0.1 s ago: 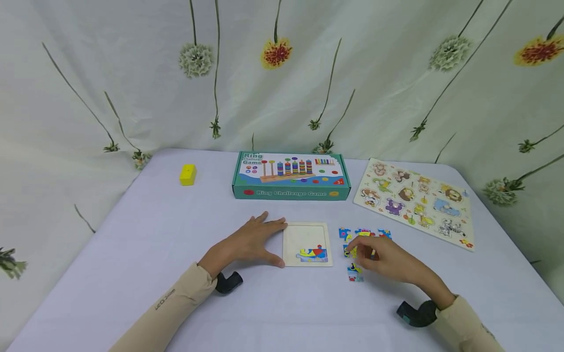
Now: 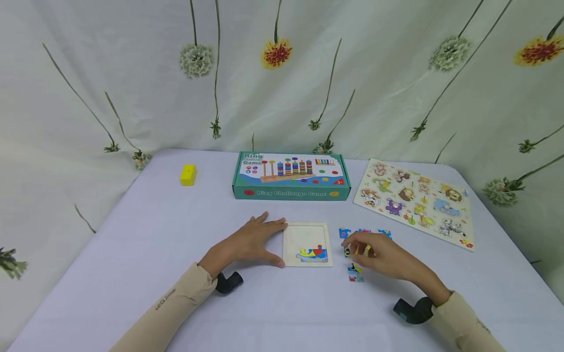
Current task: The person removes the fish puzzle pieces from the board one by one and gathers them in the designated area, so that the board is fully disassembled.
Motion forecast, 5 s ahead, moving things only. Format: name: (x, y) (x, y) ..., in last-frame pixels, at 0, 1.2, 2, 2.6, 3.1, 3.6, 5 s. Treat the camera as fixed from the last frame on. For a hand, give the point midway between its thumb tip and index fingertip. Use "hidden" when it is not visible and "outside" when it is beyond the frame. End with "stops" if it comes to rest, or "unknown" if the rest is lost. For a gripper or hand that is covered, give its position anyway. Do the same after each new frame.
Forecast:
right hand: (335, 253) (301, 252) (301, 255) (303, 254) (303, 254) (301, 252) (306, 241)

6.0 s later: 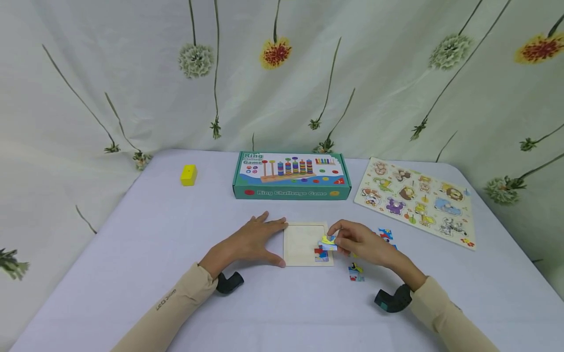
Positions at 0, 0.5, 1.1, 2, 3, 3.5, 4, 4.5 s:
yellow and blue jigsaw piece: (328, 242) (342, 244) (361, 256) (376, 263) (377, 273) stops
right hand: (321, 239) (335, 242) (356, 254) (375, 264) (373, 272) stops

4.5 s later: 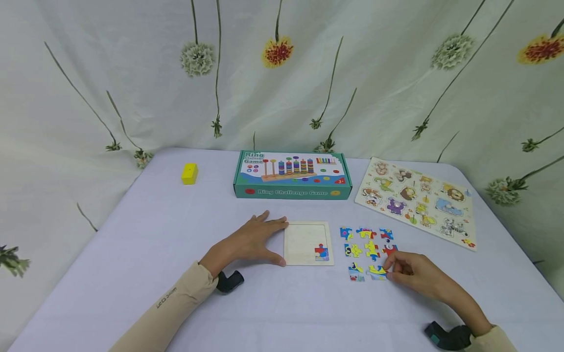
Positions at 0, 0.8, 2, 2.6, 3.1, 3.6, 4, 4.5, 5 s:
right hand: (373, 273) (370, 258) (310, 246) (310, 252) stops

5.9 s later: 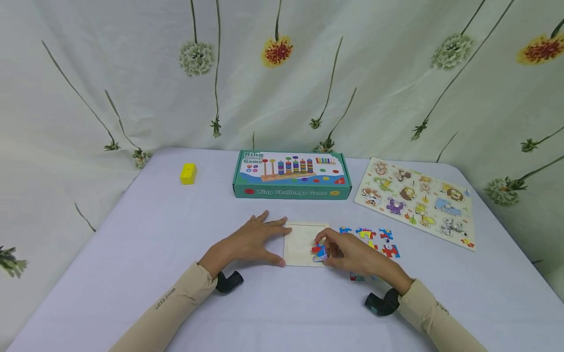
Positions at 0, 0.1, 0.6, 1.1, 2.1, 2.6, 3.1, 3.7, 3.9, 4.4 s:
red and blue corner jigsaw piece: (319, 252) (319, 252) (320, 252) (324, 251) (350, 254) (361, 261) (370, 263) (385, 263) (389, 265) hidden
right hand: (307, 253) (307, 253) (308, 251) (313, 251) (337, 257) (351, 261) (359, 265) (374, 264) (377, 264) unknown

